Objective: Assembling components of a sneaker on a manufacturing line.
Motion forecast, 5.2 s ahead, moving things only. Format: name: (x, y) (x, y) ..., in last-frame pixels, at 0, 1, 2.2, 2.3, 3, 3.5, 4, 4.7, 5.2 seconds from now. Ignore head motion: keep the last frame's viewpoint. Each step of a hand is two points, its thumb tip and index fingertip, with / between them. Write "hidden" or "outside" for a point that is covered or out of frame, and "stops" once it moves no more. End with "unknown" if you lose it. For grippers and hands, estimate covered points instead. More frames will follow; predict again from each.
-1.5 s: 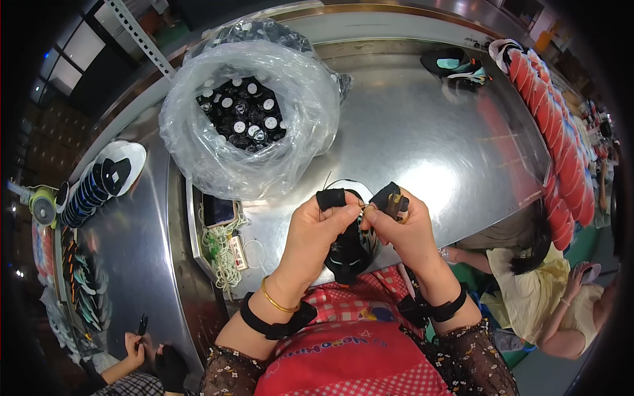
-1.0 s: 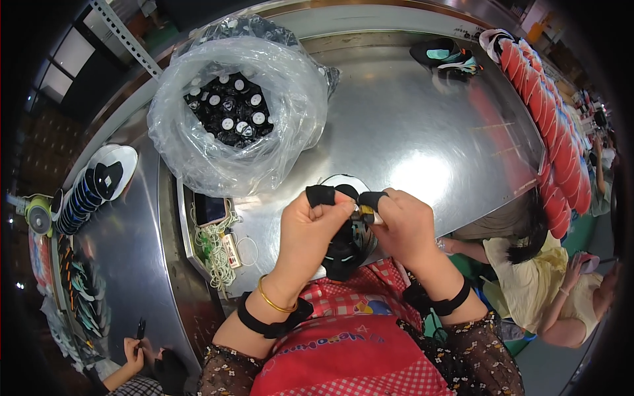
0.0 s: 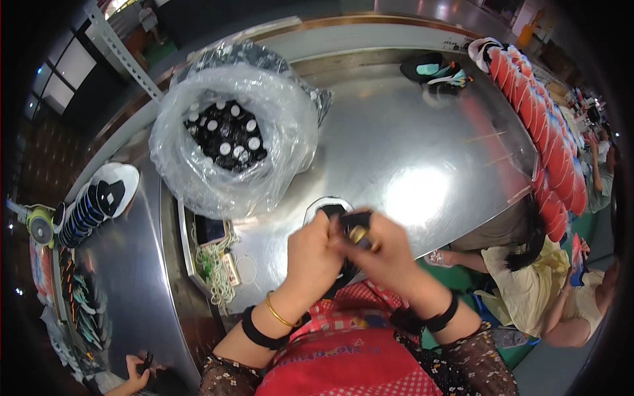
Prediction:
yellow and black pliers: (359, 237) (370, 230) (394, 195) (386, 197) (393, 217) (364, 241) (364, 243) (377, 229) (388, 263)
black and teal sneaker upper: (332, 213) (332, 213) (342, 272) (343, 270) (334, 275) (332, 275) (331, 274) (343, 251) (347, 248)
left hand: (343, 224)/(332, 225) (335, 219)/(336, 215) (349, 222)/(361, 228) (349, 215)/(366, 224) (345, 234)/(350, 263) (353, 252)/(345, 279) (356, 254)/(345, 281) (334, 269)/(336, 246) (324, 212)/(322, 212)
right hand: (341, 243)/(342, 224) (363, 231)/(365, 221) (395, 194)/(397, 186) (383, 193)/(381, 183) (366, 233)/(365, 215) (368, 228)/(364, 239) (365, 230)/(364, 243) (346, 243)/(344, 237) (353, 268)/(359, 253)

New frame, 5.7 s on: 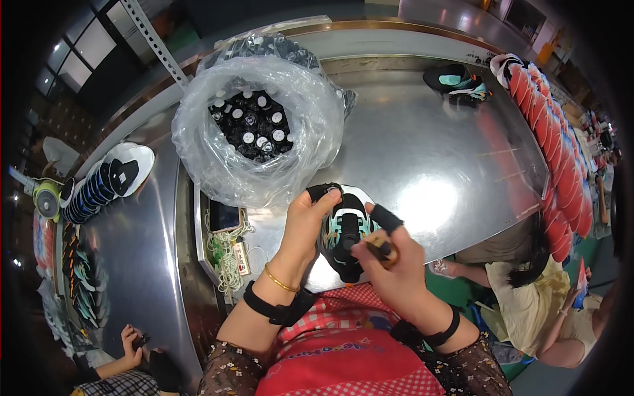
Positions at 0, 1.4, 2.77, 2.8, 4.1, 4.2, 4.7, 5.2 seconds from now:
yellow and black pliers: (380, 248) (423, 227) hidden hidden (489, 154) (495, 157) (453, 172) (409, 220)
black and teal sneaker upper: (447, 78) (447, 78) (454, 78) (453, 79) (348, 220) (353, 215) (301, 257) (322, 248)
black and teal sneaker upper: (472, 91) (472, 91) (481, 90) (480, 91) (440, 185) (450, 195) (415, 208) (390, 195)
left hand: (338, 190)/(340, 191) (318, 223)/(336, 219) (138, 237)/(124, 241) (139, 229)/(125, 233) (341, 265)/(348, 239) (349, 257)/(350, 243) (299, 187)/(308, 184) (307, 215)/(295, 222)
right hand: (347, 249)/(362, 244) (394, 232)/(388, 218) (452, 99)/(453, 97) (453, 101)/(454, 98) (477, 150)/(478, 156) (483, 152)/(481, 157) (441, 174)/(447, 180) (348, 292)/(337, 284)

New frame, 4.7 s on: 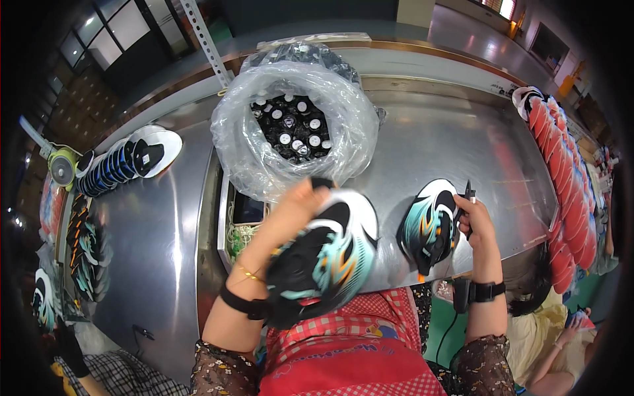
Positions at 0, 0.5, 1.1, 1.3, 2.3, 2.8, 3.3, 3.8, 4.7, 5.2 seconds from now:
yellow and black pliers: (468, 195) (424, 236) (339, 297) (378, 256) (388, 248) (386, 240) (383, 254) (381, 259) (377, 258) (411, 231)
black and teal sneaker upper: (322, 257) (344, 252) (336, 253) (333, 256) (341, 253) (348, 261) stops
black and teal sneaker upper: (430, 226) (411, 208) stops
round black lacing dial: hidden hidden hidden hidden (287, 155) (329, 214) (326, 216) (332, 219) (332, 219) hidden
left hand: (326, 192)/(334, 191) (330, 220)/(317, 225) (304, 165)/(298, 159) (305, 172)/(294, 173) (297, 166)/(291, 150) (328, 215)/(334, 203) (325, 220)/(323, 203) (331, 222)/(332, 205) (330, 222)/(335, 204) (373, 218)/(375, 191)
right hand: (456, 196)/(461, 202) (359, 298)/(350, 288) (350, 292)/(345, 281) (347, 263)/(349, 250) (357, 251)/(358, 244) (361, 236)/(366, 236) (360, 246)/(380, 251) (361, 252)/(375, 250) (356, 251)/(373, 254) (392, 233)/(394, 215)

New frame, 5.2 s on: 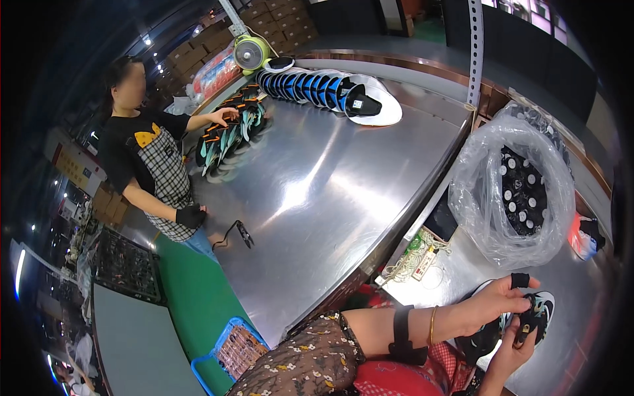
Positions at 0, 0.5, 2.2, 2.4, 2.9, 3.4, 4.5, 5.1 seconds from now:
yellow and black pliers: (524, 332) (534, 328) (512, 343) (506, 340) (503, 343) (504, 346) (554, 329) (536, 337)
round black lacing dial: hidden hidden (501, 291) (503, 294) (505, 296) (504, 295) (486, 313) (491, 313)
left hand: (526, 304)/(536, 285) (509, 305)/(524, 274) (503, 292)/(508, 280) (504, 295)/(510, 281) (506, 298)/(511, 283) (506, 297)/(510, 284) (480, 323)/(497, 306) (492, 294)/(494, 293)
right hand: (514, 323)/(525, 311) (530, 316)/(538, 308) (509, 321)/(517, 329) (504, 326)/(514, 327) (500, 338)/(512, 328) (503, 337)/(513, 330) (533, 314)/(533, 318) (528, 328)/(521, 334)

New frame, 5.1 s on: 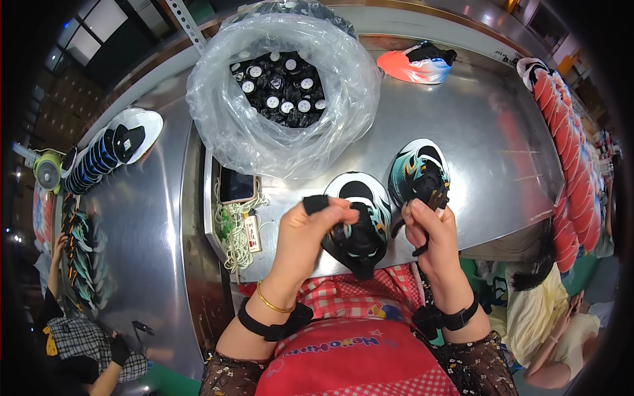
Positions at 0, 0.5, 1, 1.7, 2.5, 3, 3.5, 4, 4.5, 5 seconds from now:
yellow and black pliers: (436, 202) (437, 201) (416, 179) (448, 232) (389, 226) (415, 208) (387, 214) (381, 212) (428, 191) (433, 189)
black and teal sneaker upper: (419, 175) (419, 168) (443, 157) stops
left hand: (336, 208)/(341, 202) (349, 253)/(342, 179) (382, 221)/(375, 201) (347, 188)/(348, 190) (380, 222)/(374, 223) (369, 211)/(371, 206) (369, 212)/(368, 210) (364, 217)/(360, 219) (357, 188)/(368, 194) (382, 203)/(379, 200)
right hand: (416, 202)/(413, 212) (413, 194)/(413, 199) (383, 187)/(384, 190) (426, 208)/(429, 204) (397, 217)/(388, 200) (381, 221)/(384, 213) (392, 221)/(398, 203) (398, 214)/(396, 203) (415, 198)/(417, 184) (416, 191)/(416, 183)

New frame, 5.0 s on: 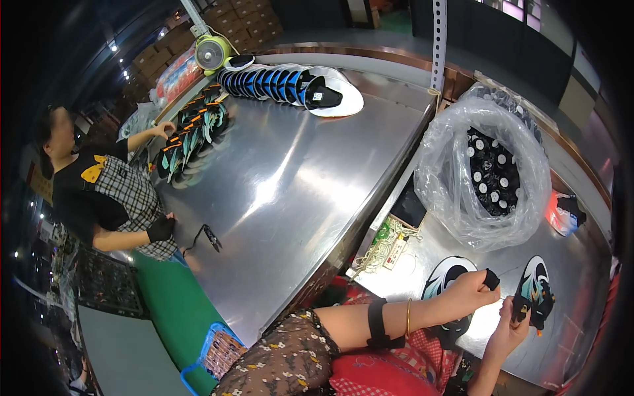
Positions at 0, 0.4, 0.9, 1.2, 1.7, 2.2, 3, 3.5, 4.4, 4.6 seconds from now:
yellow and black pliers: (519, 312) (513, 321) (494, 319) (485, 316) (492, 308) (484, 311) (509, 303) (507, 308) (496, 314) (498, 314)
left hand: (494, 299)/(492, 295) (496, 302)/(491, 297) (487, 290)/(488, 288) (486, 298)/(486, 298) (484, 301)/(483, 300) (480, 304)/(476, 315) (502, 295)/(499, 300) (500, 297)/(498, 299) (497, 304)/(497, 303) (498, 306)/(499, 305)
right hand: (510, 305)/(513, 301) (501, 312)/(509, 309) (491, 316)/(500, 306) (490, 320)/(495, 312) (492, 315)/(499, 310) (485, 310)/(490, 307) (507, 305)/(516, 300) (499, 305)/(513, 300) (510, 311)/(490, 310) (512, 313)/(491, 307)

